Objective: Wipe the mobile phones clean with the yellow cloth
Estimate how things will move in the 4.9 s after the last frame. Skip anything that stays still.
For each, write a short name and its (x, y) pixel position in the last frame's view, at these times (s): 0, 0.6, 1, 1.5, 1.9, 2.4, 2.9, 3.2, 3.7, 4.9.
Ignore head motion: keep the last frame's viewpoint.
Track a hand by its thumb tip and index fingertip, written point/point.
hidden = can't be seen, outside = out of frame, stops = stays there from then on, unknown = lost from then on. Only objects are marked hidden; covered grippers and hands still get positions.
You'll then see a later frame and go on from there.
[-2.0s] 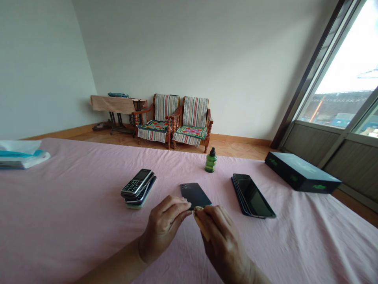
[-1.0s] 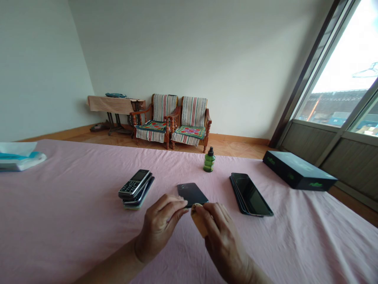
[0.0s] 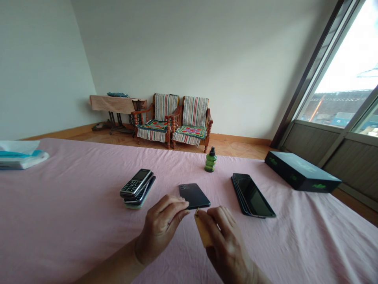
yellow cloth: (203, 229) (202, 227) (201, 226) (212, 223) (207, 223) (209, 223) (209, 222) (200, 225) (204, 225) (216, 220)
right hand: (213, 231)/(197, 213) (212, 228)/(198, 211) (210, 226)/(197, 212) (218, 223)/(207, 207) (218, 225)/(203, 208) (214, 221)/(203, 208) (215, 222)/(202, 208) (209, 224)/(195, 212) (210, 222)/(197, 212) (214, 203)/(211, 204)

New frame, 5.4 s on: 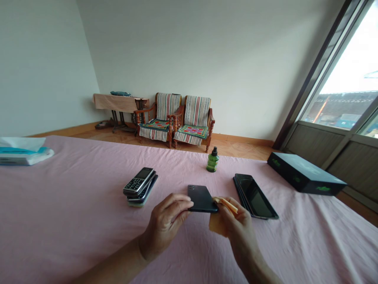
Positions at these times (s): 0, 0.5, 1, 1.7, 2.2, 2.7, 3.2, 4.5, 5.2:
dark smartphone with rear camera lenses: (201, 199) (203, 199) (201, 198) (200, 203) (196, 207) (197, 205) (196, 205) (196, 205) (194, 203)
yellow cloth: (220, 219) (200, 226) (205, 224) (202, 229) (197, 199) (196, 190) (195, 192) (197, 194) (190, 192)
left hand: (187, 210)/(195, 206) (192, 211)/(195, 208) (193, 212)/(195, 211) (190, 219)/(192, 225) (196, 235)/(198, 231) (196, 238)/(195, 233) (195, 234)/(205, 226) (192, 233)/(194, 229) (191, 230)/(193, 227)
right hand: (217, 201)/(214, 201) (207, 228)/(194, 209) (212, 227)/(198, 212) (203, 225)/(194, 231) (201, 200)/(193, 204) (202, 194)/(191, 192) (202, 197)/(192, 197) (202, 198)/(192, 198) (194, 193)/(183, 190)

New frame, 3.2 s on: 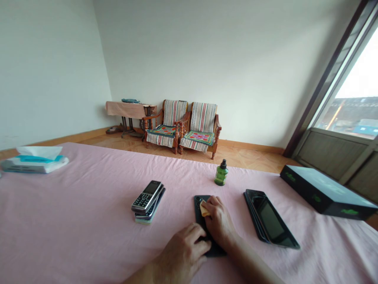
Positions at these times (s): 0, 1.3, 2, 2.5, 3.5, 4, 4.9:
dark smartphone with rear camera lenses: (206, 225) (206, 225) (204, 223) (211, 233) (221, 252) stops
yellow cloth: (204, 209) (206, 211) (199, 208) (215, 222) (215, 218) (217, 217) (214, 220)
left hand: (206, 260)/(216, 251) (202, 258)/(204, 254) (201, 254)/(204, 252) (207, 268)/(208, 278) outside/(214, 266) stops
right hand: (211, 215)/(202, 215) (212, 216)/(201, 216) (203, 210)/(192, 206) (217, 224)/(207, 222) (218, 220)/(209, 219) (219, 219)/(210, 219) (217, 222)/(207, 221)

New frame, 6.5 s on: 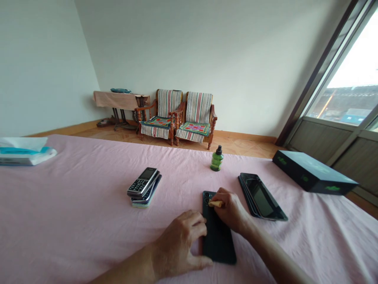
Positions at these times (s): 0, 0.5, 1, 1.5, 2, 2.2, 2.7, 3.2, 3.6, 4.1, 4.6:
yellow cloth: (216, 204) (210, 199) (207, 196) (212, 201) (212, 200) (212, 199) (208, 198) (216, 221) (205, 199) (213, 239) (216, 205)
left hand: (211, 274)/(209, 241) (211, 272)/(209, 241) (210, 271)/(209, 240) (211, 271)/(208, 241) (211, 271)/(208, 241) (211, 270)/(209, 240) (211, 270)/(208, 240) (210, 268)/(209, 242) (211, 271)/(209, 242) (209, 267)/(207, 230) (211, 270)/(213, 224)
right hand: (218, 206)/(209, 207) (214, 201)/(203, 201) (211, 197)/(203, 200) (216, 203)/(207, 206) (214, 201)/(206, 202) (215, 201)/(207, 202) (213, 197)/(200, 195) (222, 221)/(205, 220) (209, 198)/(198, 199) (213, 235)/(200, 238) (220, 207)/(207, 203)

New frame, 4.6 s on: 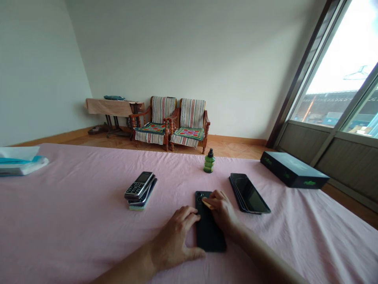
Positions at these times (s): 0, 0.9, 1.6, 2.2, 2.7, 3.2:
dark smartphone with rear camera lenses: (209, 221) (208, 220) (209, 222) (209, 220) (209, 220) (206, 213)
yellow cloth: (209, 204) (199, 194) (201, 193) (216, 265) (215, 204) (220, 206)
left hand: (204, 262)/(205, 220) (201, 258)/(203, 219) (203, 258)/(202, 225) (202, 256)/(203, 225) (201, 258)/(207, 226) (202, 247)/(206, 213)
right hand: (212, 206)/(200, 202) (202, 193)/(194, 195) (206, 195)/(198, 196) (216, 258)/(209, 261) (215, 208)/(212, 214) (216, 203)/(211, 203)

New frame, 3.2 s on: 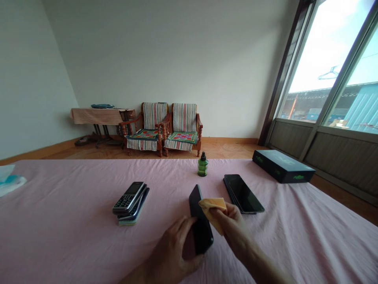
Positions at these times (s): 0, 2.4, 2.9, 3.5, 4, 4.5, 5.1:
dark smartphone with rear camera lenses: (201, 220) hidden (242, 192) stops
yellow cloth: (214, 211) (262, 191) (262, 191) (261, 190) (268, 192) stops
black and silver keypad phone: (129, 196) (129, 196) (129, 196) (129, 196) (129, 196) (131, 195) (185, 213)
right hand: (210, 209)/(205, 209) (259, 190)/(256, 192) (259, 190)/(256, 191) (258, 189)/(255, 188) (262, 188)/(261, 190) (259, 190)/(260, 189) (259, 190)/(258, 191)

